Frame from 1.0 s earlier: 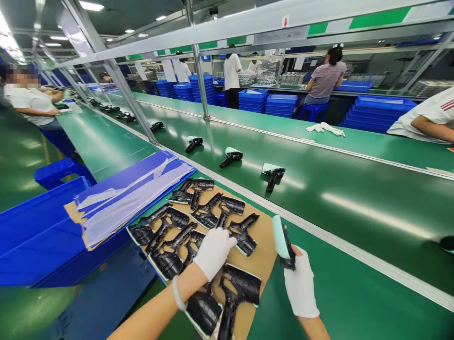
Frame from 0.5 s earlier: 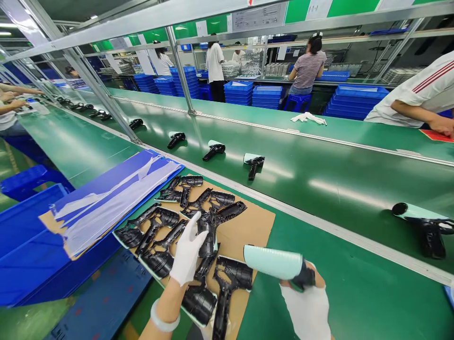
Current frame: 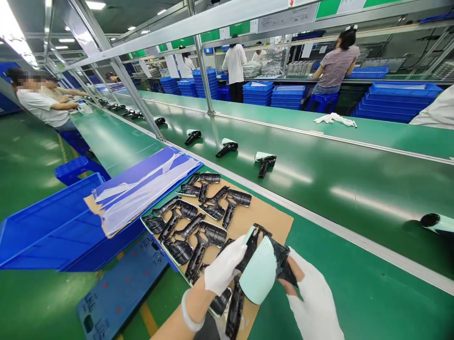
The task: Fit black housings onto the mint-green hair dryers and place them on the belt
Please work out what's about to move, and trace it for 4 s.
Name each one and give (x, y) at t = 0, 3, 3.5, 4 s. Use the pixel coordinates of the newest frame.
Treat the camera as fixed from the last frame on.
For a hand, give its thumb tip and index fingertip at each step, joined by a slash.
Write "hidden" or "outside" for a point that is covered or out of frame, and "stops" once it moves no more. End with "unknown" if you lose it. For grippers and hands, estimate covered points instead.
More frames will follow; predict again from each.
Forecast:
mint-green hair dryer shell: (264, 268) (284, 302) (286, 301) (282, 303)
black housing half: (248, 246) (277, 313) stops
left hand: (250, 251)/(258, 239) (242, 257)/(261, 249) (244, 259)/(262, 248) (282, 335)/(262, 248)

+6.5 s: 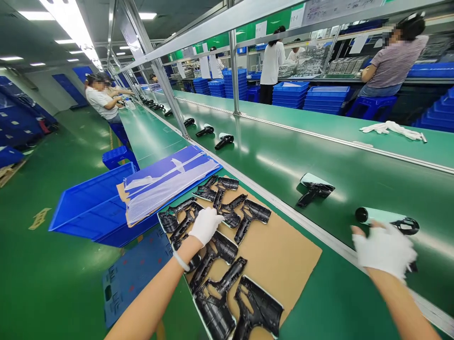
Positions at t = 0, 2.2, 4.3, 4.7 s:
mint-green hair dryer shell: (389, 222) (289, 195) stops
mint-green hair dryer shell: (253, 214) outside outside outside
black housing half: (230, 213) outside outside outside
left hand: (223, 219)/(221, 218) outside/(268, 291) outside/(254, 266) outside/(261, 273)
right hand: (352, 222)/(357, 230) outside unknown

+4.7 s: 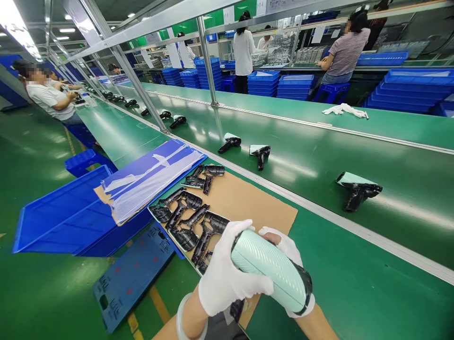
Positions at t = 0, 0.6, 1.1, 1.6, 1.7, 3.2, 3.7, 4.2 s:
mint-green hair dryer shell: (272, 270) (274, 271) (274, 271) (267, 271) (261, 270) (247, 237) (279, 179) (289, 161)
black housing half: (195, 179) (195, 179) (195, 179) (195, 179) (195, 179) (195, 179) (193, 177) (178, 177)
left hand: (275, 291)/(251, 224) (278, 287)/(247, 223) (278, 299)/(248, 221) (238, 241)/(253, 222) (235, 240)/(252, 223) (229, 212)/(245, 218) (194, 178)/(193, 177) (172, 181)/(175, 186)
right hand: (265, 244)/(259, 243) (279, 226)/(277, 216) (285, 225)/(285, 215) (289, 222)/(283, 231) (288, 222)/(282, 231) (280, 221)/(270, 212) unknown

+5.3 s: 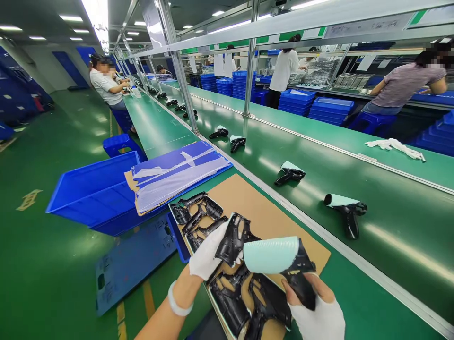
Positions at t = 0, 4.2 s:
mint-green hair dryer shell: (280, 259) outside
black housing half: (234, 239) outside
left hand: (233, 254)/(234, 232) outside/(288, 268)
right hand: (288, 280)/(298, 274) (307, 295)/(294, 298)

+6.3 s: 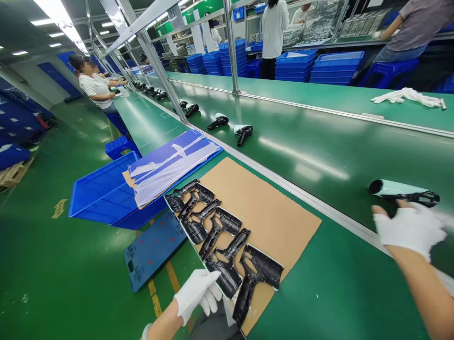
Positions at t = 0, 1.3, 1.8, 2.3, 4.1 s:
mint-green hair dryer shell: (404, 194) (367, 213) stops
mint-green hair dryer shell: (258, 271) (258, 278) (258, 279) (264, 305) (284, 314)
black housing half: (226, 270) (236, 261) (238, 275) (242, 299) (274, 327)
left hand: (225, 266)/(219, 295) (234, 268)/(245, 249) (246, 303)/(258, 240) outside/(274, 275) outside/(261, 248)
right hand: (373, 204)/(386, 217) (283, 297)/(280, 270) (271, 290)/(268, 284) (273, 306)/outside (288, 268)/(280, 257)

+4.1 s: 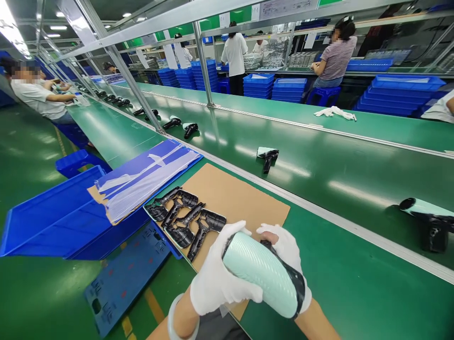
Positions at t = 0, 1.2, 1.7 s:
mint-green hair dryer shell: (265, 274) (267, 270) (286, 168)
left hand: (264, 307)/(243, 226) (253, 250)/(250, 225) (191, 215)/(195, 215)
right hand: (265, 241)/(258, 235) (269, 256)/(268, 269) (287, 182)/(293, 184)

